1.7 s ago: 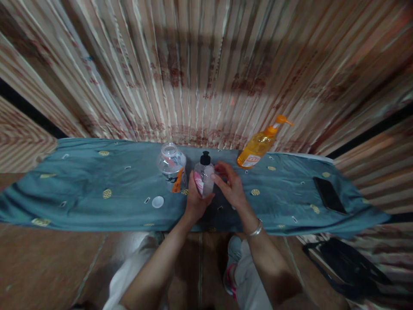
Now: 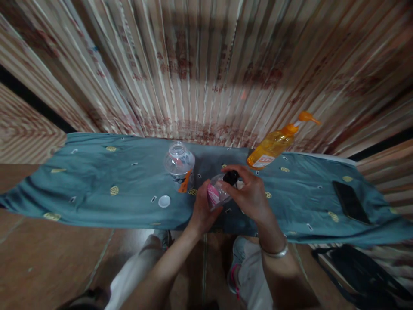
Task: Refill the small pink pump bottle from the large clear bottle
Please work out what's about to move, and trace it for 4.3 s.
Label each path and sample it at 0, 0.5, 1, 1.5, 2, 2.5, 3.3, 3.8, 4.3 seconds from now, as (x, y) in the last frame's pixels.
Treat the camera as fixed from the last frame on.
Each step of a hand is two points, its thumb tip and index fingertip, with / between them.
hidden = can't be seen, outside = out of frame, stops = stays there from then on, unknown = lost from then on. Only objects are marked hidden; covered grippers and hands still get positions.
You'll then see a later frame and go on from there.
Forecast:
black bottle cap: (230, 177) (227, 176) (224, 176) (222, 174) (229, 162) (219, 164) (212, 158) stops
left hand: (219, 206)/(208, 182) (218, 206)/(207, 182) (218, 207)/(207, 183) (218, 207)/(206, 183) (216, 207)/(205, 183) (214, 206)/(204, 182) (215, 202)/(204, 179) (215, 201)/(202, 176) (224, 209)/(203, 180)
right hand: (219, 180)/(222, 171) (223, 183)/(226, 166) (224, 183)/(225, 166) (222, 182)/(227, 158) (229, 172)/(233, 154) (215, 166)/(217, 163) (214, 162)/(217, 154) (223, 184)/(221, 175) (209, 203)/(216, 184)

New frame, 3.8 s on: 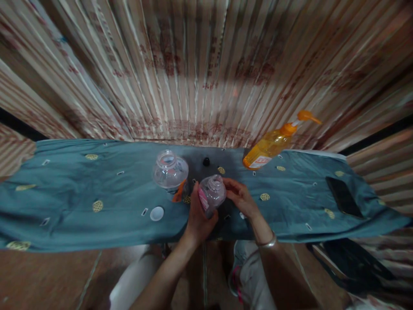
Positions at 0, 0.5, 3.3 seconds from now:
small clear bottle with pink label: (212, 193) (216, 192) (222, 189)
crumpled white tissue: (243, 214) (243, 214) (255, 228)
left hand: (213, 209)/(197, 183) (223, 218)/(199, 188) (187, 190)/(167, 174)
right hand: (221, 191)/(218, 180) (207, 213)/(213, 191) (223, 188)/(217, 186)

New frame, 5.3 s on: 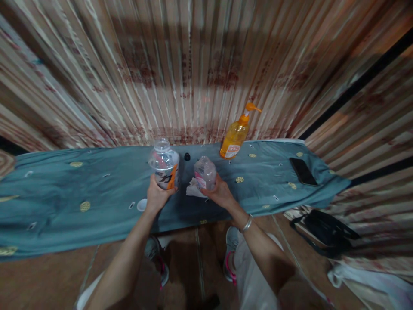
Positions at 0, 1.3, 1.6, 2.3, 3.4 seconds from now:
small clear bottle with pink label: (205, 174) (207, 170) (213, 166) (219, 165) (210, 171)
large clear bottle with orange label: (164, 166) (165, 172) (186, 182) (201, 178) (179, 181)
left hand: (177, 187)/(162, 177) (168, 194)/(168, 183) (182, 207)/(186, 193) (190, 200)/(195, 192) (156, 190)/(165, 187)
right hand: (201, 189)/(206, 173) (201, 187)/(207, 177) (200, 177)/(205, 173) (203, 174)/(203, 175) (201, 184)/(207, 175)

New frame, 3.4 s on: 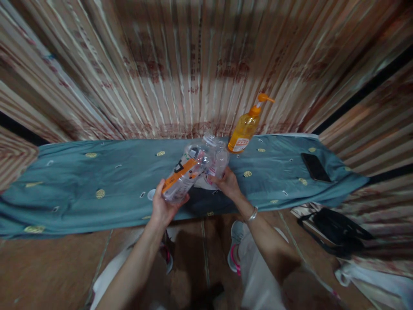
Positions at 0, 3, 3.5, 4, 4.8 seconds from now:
large clear bottle with orange label: (187, 172) (157, 159) (157, 157) (155, 157) (153, 156)
left hand: (165, 179)/(173, 177) (128, 160)/(133, 156) (129, 160)/(136, 155) unknown

